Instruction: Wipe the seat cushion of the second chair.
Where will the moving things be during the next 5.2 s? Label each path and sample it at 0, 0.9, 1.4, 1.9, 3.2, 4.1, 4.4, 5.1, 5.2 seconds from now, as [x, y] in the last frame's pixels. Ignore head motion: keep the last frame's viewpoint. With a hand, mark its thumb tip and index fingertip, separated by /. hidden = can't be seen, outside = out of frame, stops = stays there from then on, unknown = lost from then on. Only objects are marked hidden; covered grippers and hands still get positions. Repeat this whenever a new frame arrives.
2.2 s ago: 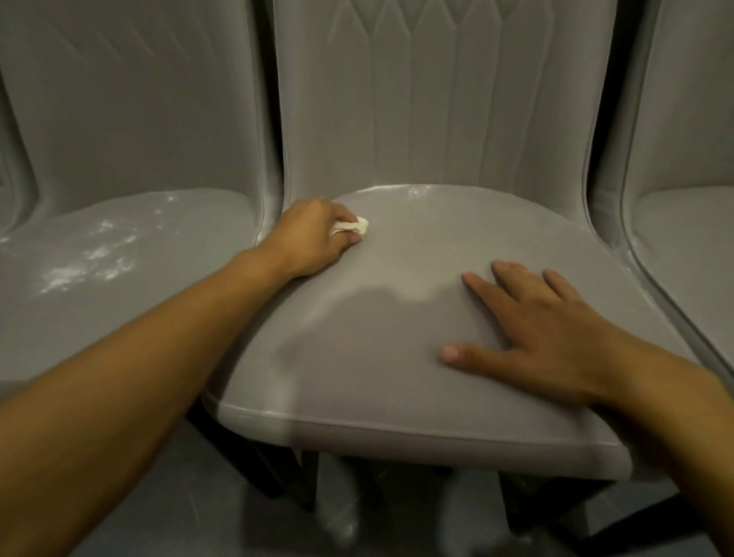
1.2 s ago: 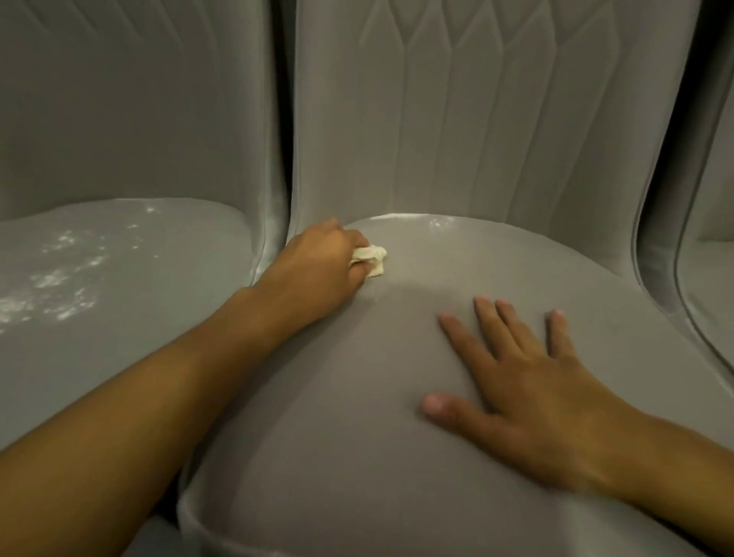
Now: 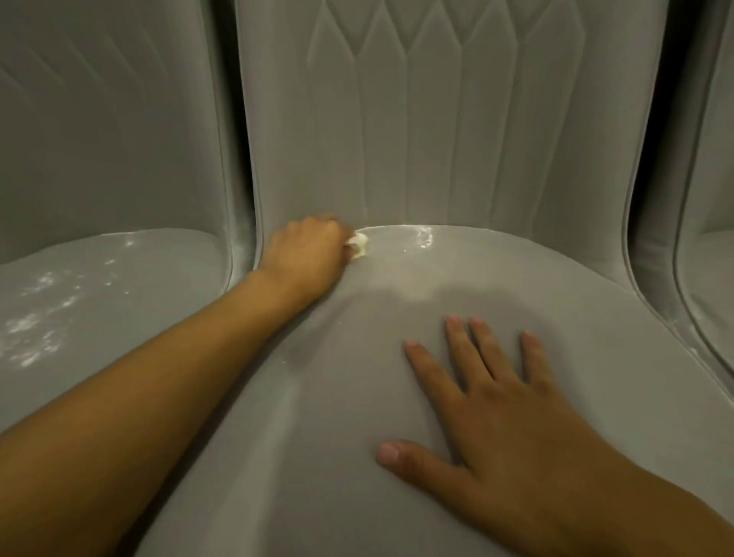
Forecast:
small white cloth: [358, 243] [395, 225] [400, 226] [480, 247] [466, 301] [340, 294] [335, 337] [366, 232] [363, 235]
left hand: [355, 246]/[348, 244] [388, 225]/[378, 227] [389, 229]/[391, 227] [473, 243]/[487, 237] [449, 292]/[475, 295] [328, 292]/[351, 281] [320, 334]/[349, 320] [352, 238]/[348, 228] [348, 243]/[340, 233]
right hand: [376, 433]/[399, 336] [377, 431]/[409, 359] [385, 421]/[423, 371] [380, 420]/[419, 370] [386, 439]/[406, 328] [399, 439]/[409, 328] [398, 441]/[408, 329] [402, 431]/[411, 326] [401, 435]/[405, 330]

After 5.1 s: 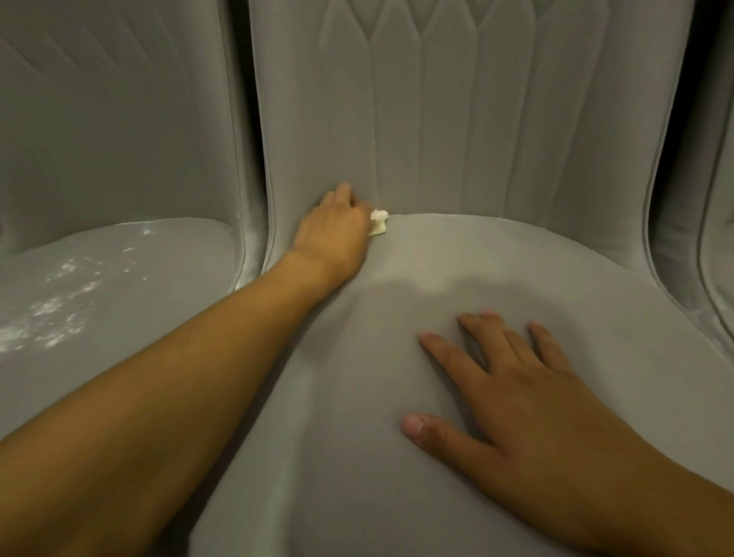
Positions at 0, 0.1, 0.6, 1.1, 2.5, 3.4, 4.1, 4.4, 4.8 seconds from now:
small white cloth: [377, 222] [374, 224] [475, 224] [361, 241] [393, 231] [375, 242] [384, 295] [351, 249] [392, 290]
left hand: [363, 228]/[360, 218] [359, 233]/[352, 223] [460, 227]/[470, 224] [342, 231]/[331, 231] [385, 226]/[369, 226] [375, 260]/[383, 228] [378, 273]/[380, 270] [332, 241]/[344, 250] [399, 252]/[343, 237]
right hand: [411, 414]/[422, 313] [411, 418]/[416, 317] [401, 405]/[419, 347] [414, 400]/[439, 359] [416, 401]/[441, 360] [424, 398]/[419, 325] [409, 259]/[398, 259] [481, 237]/[461, 245] [413, 284]/[409, 291]

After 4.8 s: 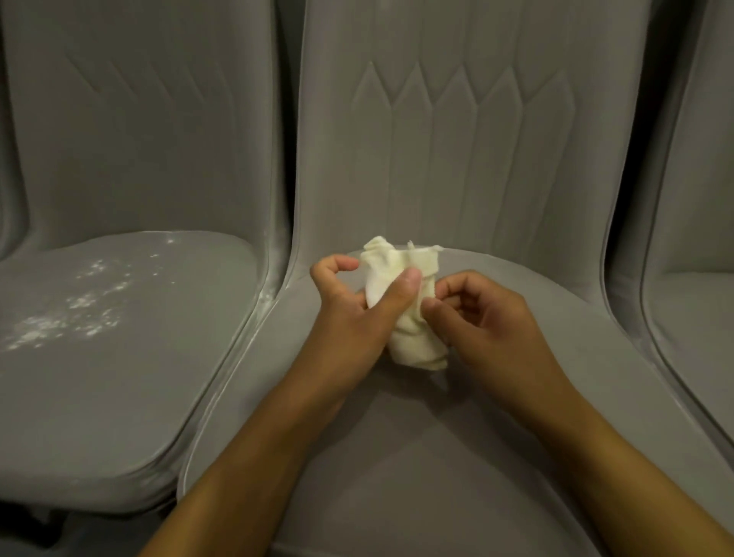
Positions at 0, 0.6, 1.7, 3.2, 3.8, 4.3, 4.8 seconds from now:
small white cloth: [409, 302] [415, 277] [417, 290] [501, 286] [451, 258] [451, 251] [446, 252]
left hand: [419, 273]/[370, 259] [345, 262]/[363, 261] [416, 304]/[425, 303] [394, 329]/[393, 312] [399, 342]/[398, 322] stops
right hand: [427, 299]/[424, 304] [464, 288]/[463, 291] [433, 300]/[435, 304] [497, 298]/[518, 289] [454, 266]/[453, 262] [451, 245]/[465, 253] [447, 254]/[446, 246]

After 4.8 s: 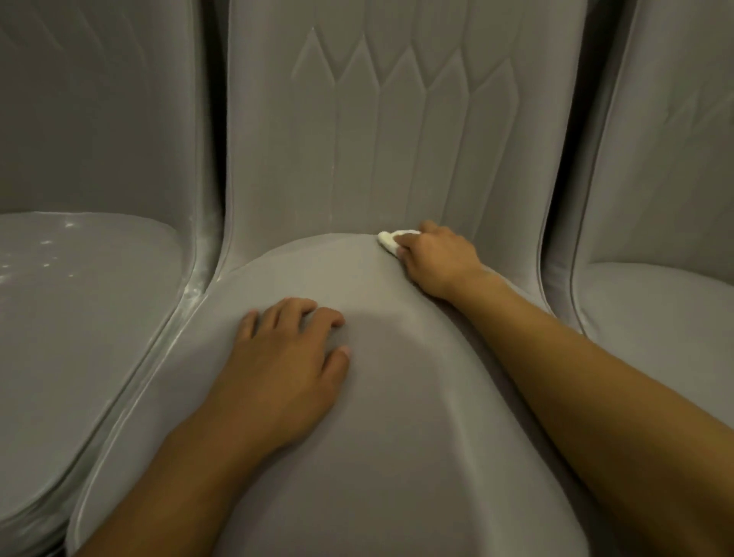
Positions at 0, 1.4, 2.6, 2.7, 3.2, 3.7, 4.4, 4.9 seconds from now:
small white cloth: [393, 241] [495, 283] [309, 311] [276, 350] [249, 396] [181, 432] [128, 514] hidden
left hand: [343, 345]/[344, 318] [344, 345]/[340, 320] [256, 332]/[262, 298] [253, 331]/[263, 297] [202, 337]/[250, 316] [187, 340]/[234, 309] [195, 339]/[235, 311] unknown
right hand: [395, 243]/[393, 235] [501, 286]/[502, 286] [319, 322]/[305, 304] [289, 368]/[267, 350] [272, 414]/[250, 392] [197, 459]/[175, 439] [167, 551]/[122, 530] unknown

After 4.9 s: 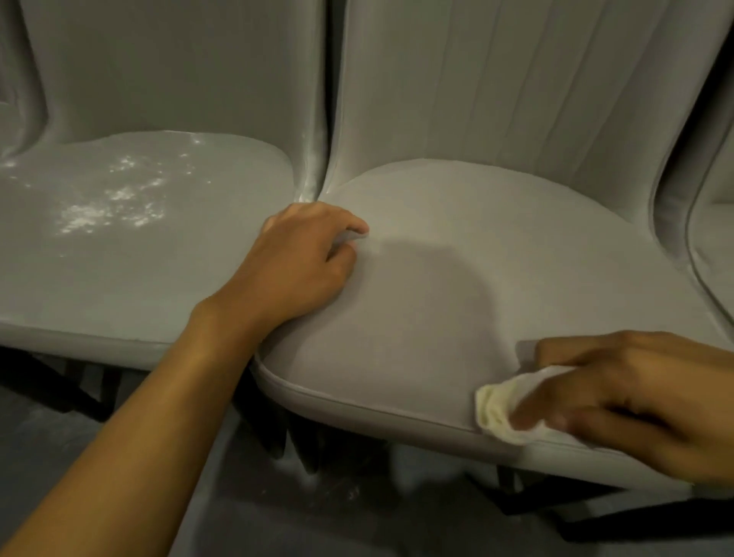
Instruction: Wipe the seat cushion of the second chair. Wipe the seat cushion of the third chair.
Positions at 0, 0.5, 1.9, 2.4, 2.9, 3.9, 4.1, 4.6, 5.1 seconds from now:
small white cloth: hidden hidden [222, 170] [217, 164] [222, 167] [167, 171] [167, 189] [224, 196] [225, 187]

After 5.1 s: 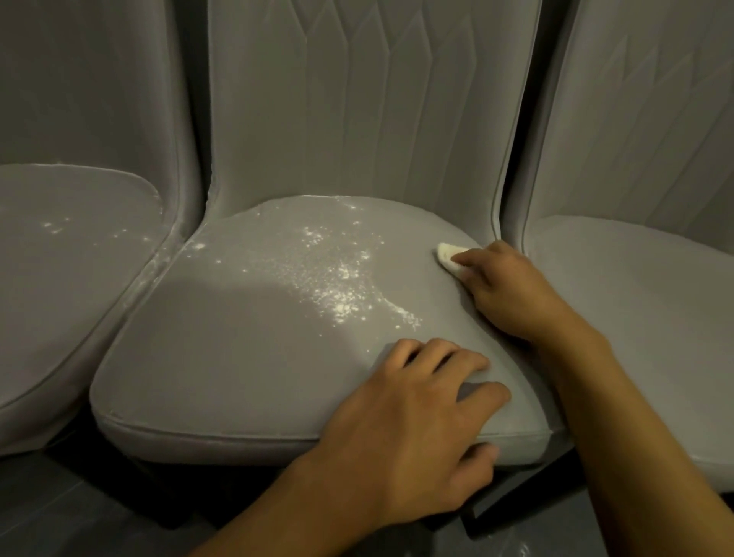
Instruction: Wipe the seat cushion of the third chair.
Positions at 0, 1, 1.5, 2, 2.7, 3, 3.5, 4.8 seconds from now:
small white cloth: [453, 258] [390, 317] [410, 287] [403, 273] [396, 277] [382, 343] [363, 342] [408, 225]
left hand: [494, 446]/[500, 391] [495, 453]/[493, 389] [495, 455]/[496, 389] [494, 460]/[497, 388] [481, 471]/[500, 399] [378, 416]/[370, 387] [313, 420]/[323, 385] [309, 417]/[329, 385]
right hand: [458, 269]/[451, 258] [416, 321]/[391, 312] [434, 290]/[415, 281] [421, 283]/[404, 275] [408, 279]/[388, 266] [393, 353]/[369, 358] [387, 345]/[360, 344] [401, 220]/[408, 227]

